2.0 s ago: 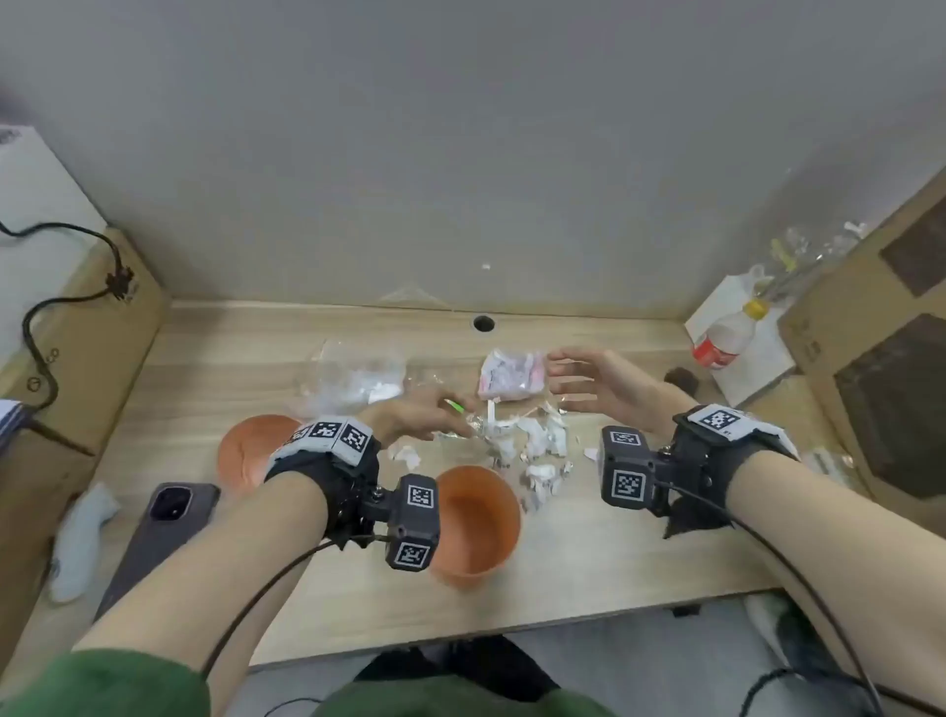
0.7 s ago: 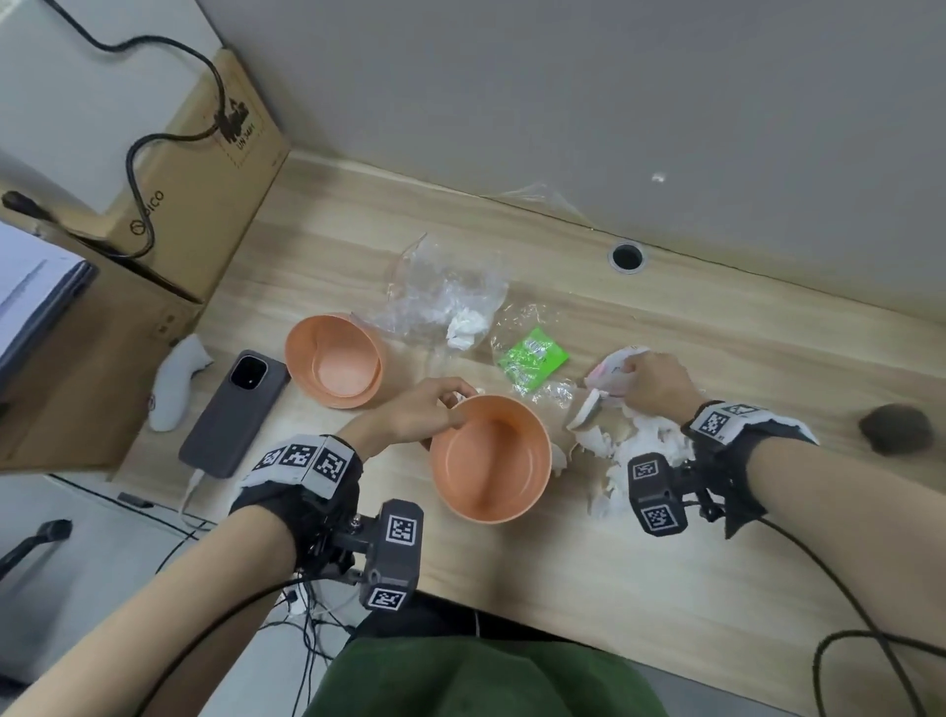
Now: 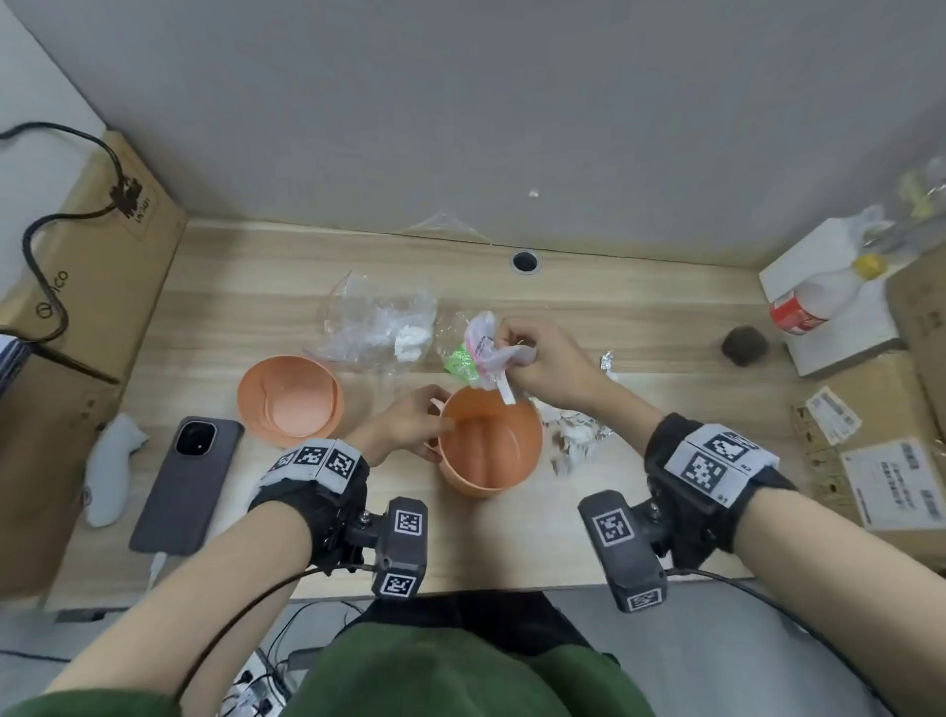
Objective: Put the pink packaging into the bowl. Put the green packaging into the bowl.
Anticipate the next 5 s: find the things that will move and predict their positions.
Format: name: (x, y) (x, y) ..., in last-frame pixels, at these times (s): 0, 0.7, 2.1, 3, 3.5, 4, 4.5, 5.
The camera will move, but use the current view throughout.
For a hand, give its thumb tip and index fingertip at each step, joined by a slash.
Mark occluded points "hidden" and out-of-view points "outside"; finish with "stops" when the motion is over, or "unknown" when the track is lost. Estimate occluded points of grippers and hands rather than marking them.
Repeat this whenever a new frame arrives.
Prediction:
deep orange bowl: (489, 439) (465, 442) (418, 453) (445, 441) (449, 425) (444, 425) stops
pink packaging: (492, 352) (440, 450) (422, 448) stops
green and clear packaging: (460, 362) (460, 362) (470, 366) (461, 423) (454, 434) (447, 444) (430, 441) (440, 443)
left hand: (451, 428)/(454, 410) (433, 435)/(438, 410) (383, 443)/(390, 420) (420, 416)/(422, 401) (413, 433)/(415, 410) (410, 425)/(414, 403) stops
right hand: (517, 371)/(510, 365) (453, 480)/(438, 448) (479, 398)/(454, 359) (439, 420)/(427, 412) (427, 451)/(429, 419) (451, 454)/(417, 434) (427, 439)/(430, 434) (446, 442)/(428, 422)

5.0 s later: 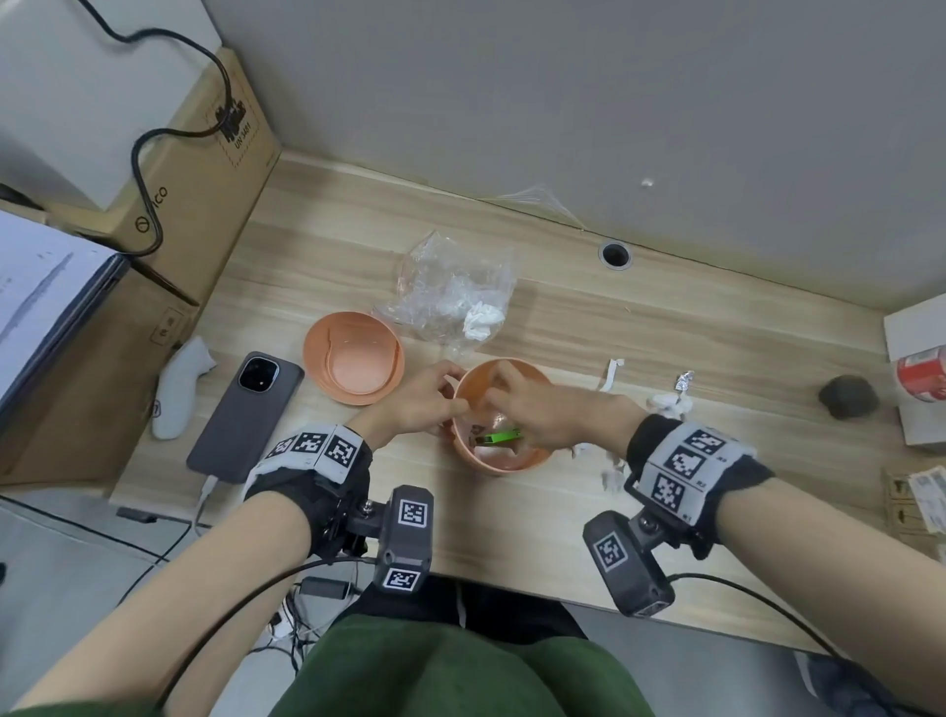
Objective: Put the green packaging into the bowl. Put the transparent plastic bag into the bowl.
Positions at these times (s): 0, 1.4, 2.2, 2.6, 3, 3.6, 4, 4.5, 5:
deep orange bowl: (503, 415) (486, 408) (465, 419) (503, 401) (502, 415) (503, 410) (498, 406) (495, 411) (489, 421)
transparent plastic bag: (451, 293) (451, 293) (482, 294) (548, 317) (519, 394) (482, 420) (478, 421) (490, 425) (480, 434)
left hand: (465, 407)/(472, 384) (446, 397)/(458, 368) (426, 404)/(435, 380) (462, 391)/(471, 364) (469, 395)/(472, 369) (464, 405)/(468, 376) (456, 405)/(462, 375) (459, 409)/(461, 380) (450, 411)/(458, 387)
right hand: (503, 435)/(487, 410) (490, 320)/(476, 311) (519, 311)/(503, 316) (579, 329)/(556, 330) (518, 380)/(506, 375) (467, 434)/(474, 399) (480, 429)/(470, 404) (498, 415)/(482, 398) (481, 462)/(462, 410)

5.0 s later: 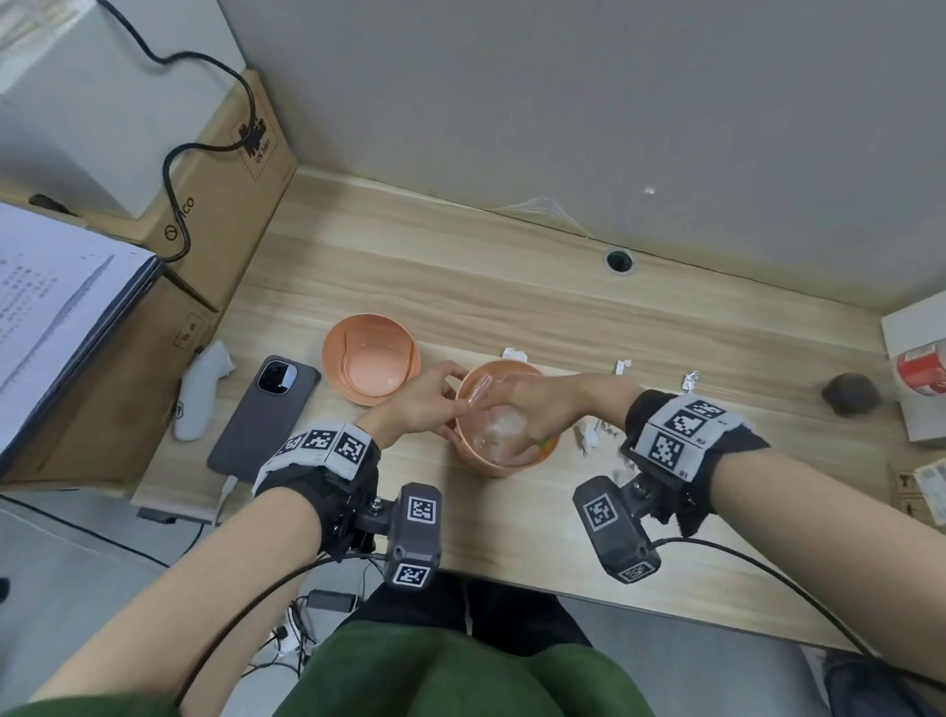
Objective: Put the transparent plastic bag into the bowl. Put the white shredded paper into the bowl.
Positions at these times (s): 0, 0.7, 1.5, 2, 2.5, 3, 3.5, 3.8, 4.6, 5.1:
deep orange bowl: (504, 417) (509, 420) (455, 418) (430, 420) (430, 419) (444, 414) (487, 400) (495, 399) stops
transparent plastic bag: (498, 426) (491, 436) (432, 415) (432, 415) (432, 415) (432, 415) (432, 415) (485, 403) (482, 403) (490, 406)
left hand: (466, 407)/(472, 385) (466, 410)/(476, 385) (411, 413)/(421, 383) (387, 421)/(393, 391) (385, 421)/(393, 390) (403, 412)/(407, 385) (460, 387)/(457, 367) (459, 395)/(460, 371) (457, 395)/(462, 372) (470, 387)/(467, 370)
right hand: (498, 455)/(477, 407) (510, 465)/(477, 397) (520, 420)/(518, 351) (495, 383)/(483, 380) (493, 387)/(476, 371) (479, 343)/(481, 341) (518, 426)/(514, 420) (509, 441)/(488, 419) (483, 425)/(501, 452) (492, 406)/(492, 427)

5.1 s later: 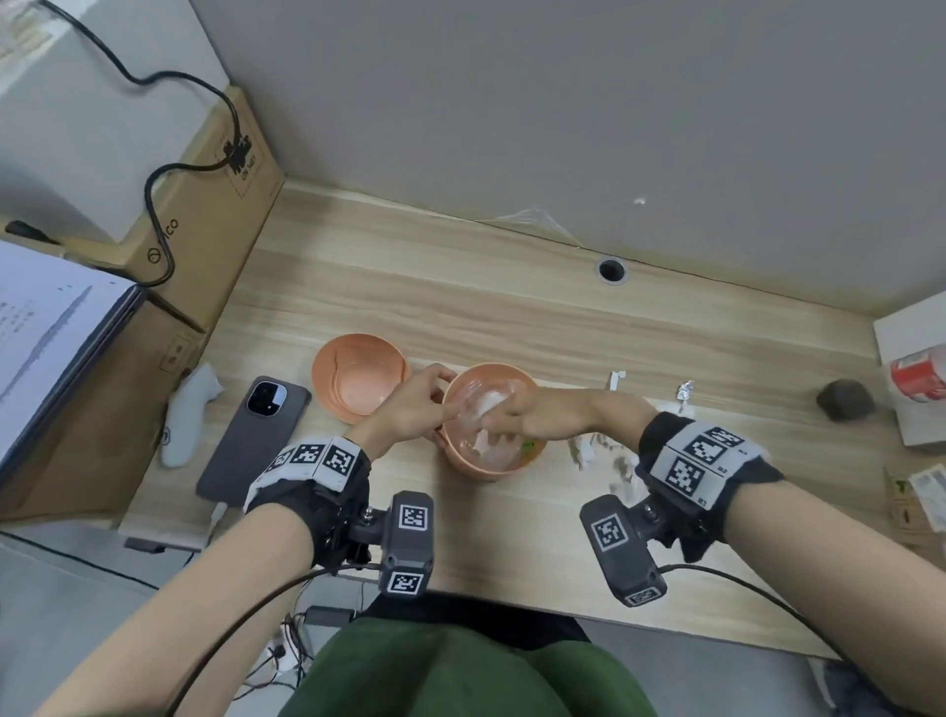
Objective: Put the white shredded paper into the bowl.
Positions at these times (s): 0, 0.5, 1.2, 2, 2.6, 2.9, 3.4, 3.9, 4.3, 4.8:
deep orange bowl: (492, 420) (537, 403) (542, 401) (530, 421) (534, 413) (538, 412) (546, 407) (562, 381) (558, 378) (527, 395)
transparent plastic bag: (485, 424) (537, 420) stops
white shredded paper: (613, 455) (613, 455) (635, 436) (530, 390) (527, 389) (526, 389) (515, 416) (515, 393) stops
left hand: (464, 407)/(461, 388) (514, 388)/(503, 368) (518, 384)/(511, 369) (505, 400)/(496, 377) (513, 395)/(506, 373) (511, 395)/(504, 376) (516, 388)/(509, 372) (525, 359)/(533, 342) (522, 357)/(530, 341) (490, 379)/(490, 361)
right hand: (486, 427)/(487, 448) (674, 454)/(717, 427) (665, 430)/(655, 428) (528, 418)/(517, 369) (556, 416)/(548, 414) (544, 415)/(540, 425) (527, 420)/(517, 407) (685, 393)/(688, 371) (627, 391)/(627, 368) (580, 449)/(577, 396)

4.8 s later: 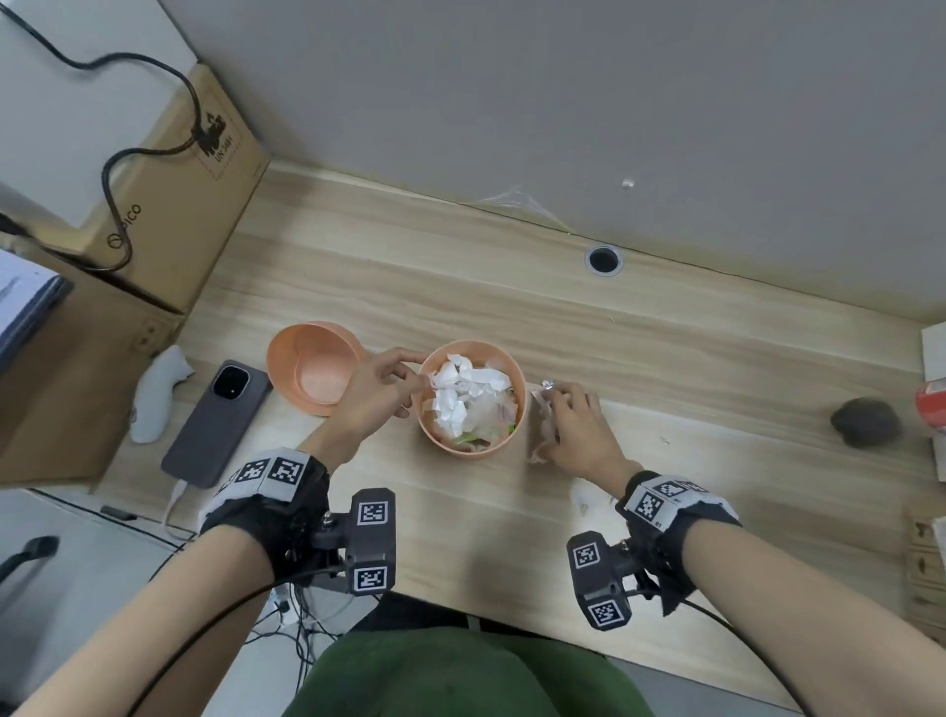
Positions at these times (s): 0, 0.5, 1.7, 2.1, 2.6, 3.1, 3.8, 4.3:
deep orange bowl: (470, 398) (455, 417) (478, 435) (477, 432) (459, 409) (445, 408) stops
left hand: (430, 379)/(433, 360) (415, 392)/(424, 374) (442, 413)/(442, 389) (442, 406)/(443, 384) (425, 377)/(429, 360) (406, 390)/(413, 366) (401, 391)/(411, 366) (400, 394)/(406, 369)
right hand: (540, 454)/(545, 397) (574, 387)/(583, 410) (525, 408)/(523, 408) (540, 381)/(524, 385) (627, 504)/(629, 497) (523, 470)/(552, 427) (513, 358)/(515, 343) (505, 400)/(507, 395)

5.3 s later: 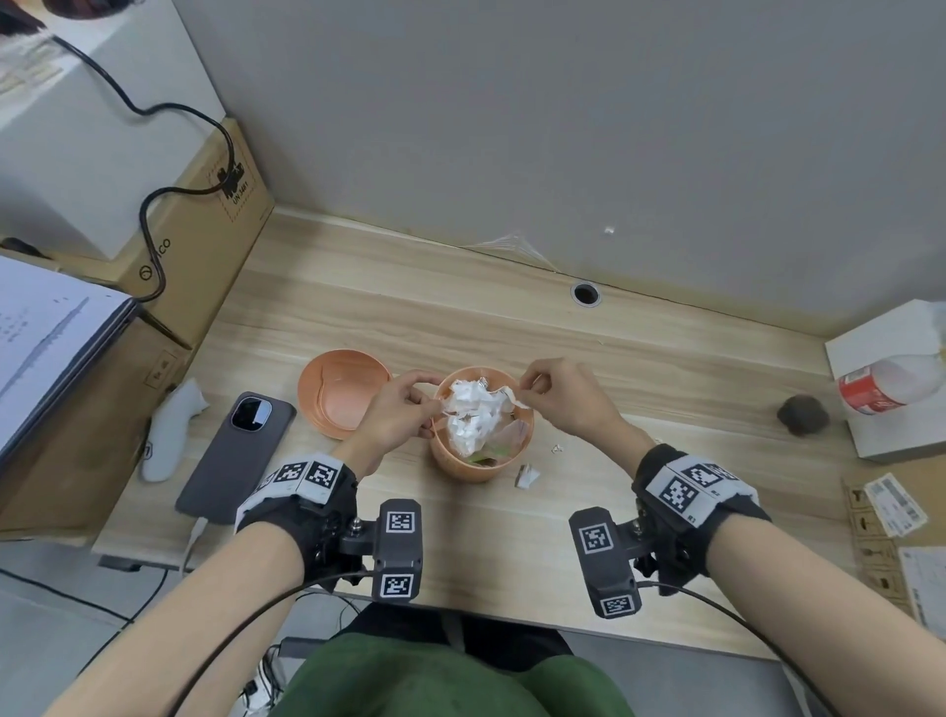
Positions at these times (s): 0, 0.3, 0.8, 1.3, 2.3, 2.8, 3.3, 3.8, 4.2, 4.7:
deep orange bowl: (482, 423) (481, 423) (461, 421) (449, 427) (549, 398) (583, 389) (603, 387) (578, 375) (559, 371) (555, 374)
left hand: (442, 405)/(446, 385) (442, 404)/(446, 384) (421, 407)/(425, 384) (405, 413)/(411, 388) (516, 375)/(519, 356) (551, 366)/(556, 349) (573, 361)/(582, 344) (546, 353)/(550, 337) (524, 348)/(525, 335) (526, 347)/(526, 333)
right hand: (525, 394)/(522, 397) (515, 410)/(504, 411) (530, 480)/(559, 440) (535, 466)/(534, 474) (677, 459)/(673, 456) (660, 443)/(656, 442) (630, 353)/(626, 353) (615, 338)/(614, 343) (606, 340)/(601, 346) (575, 341)/(577, 348)

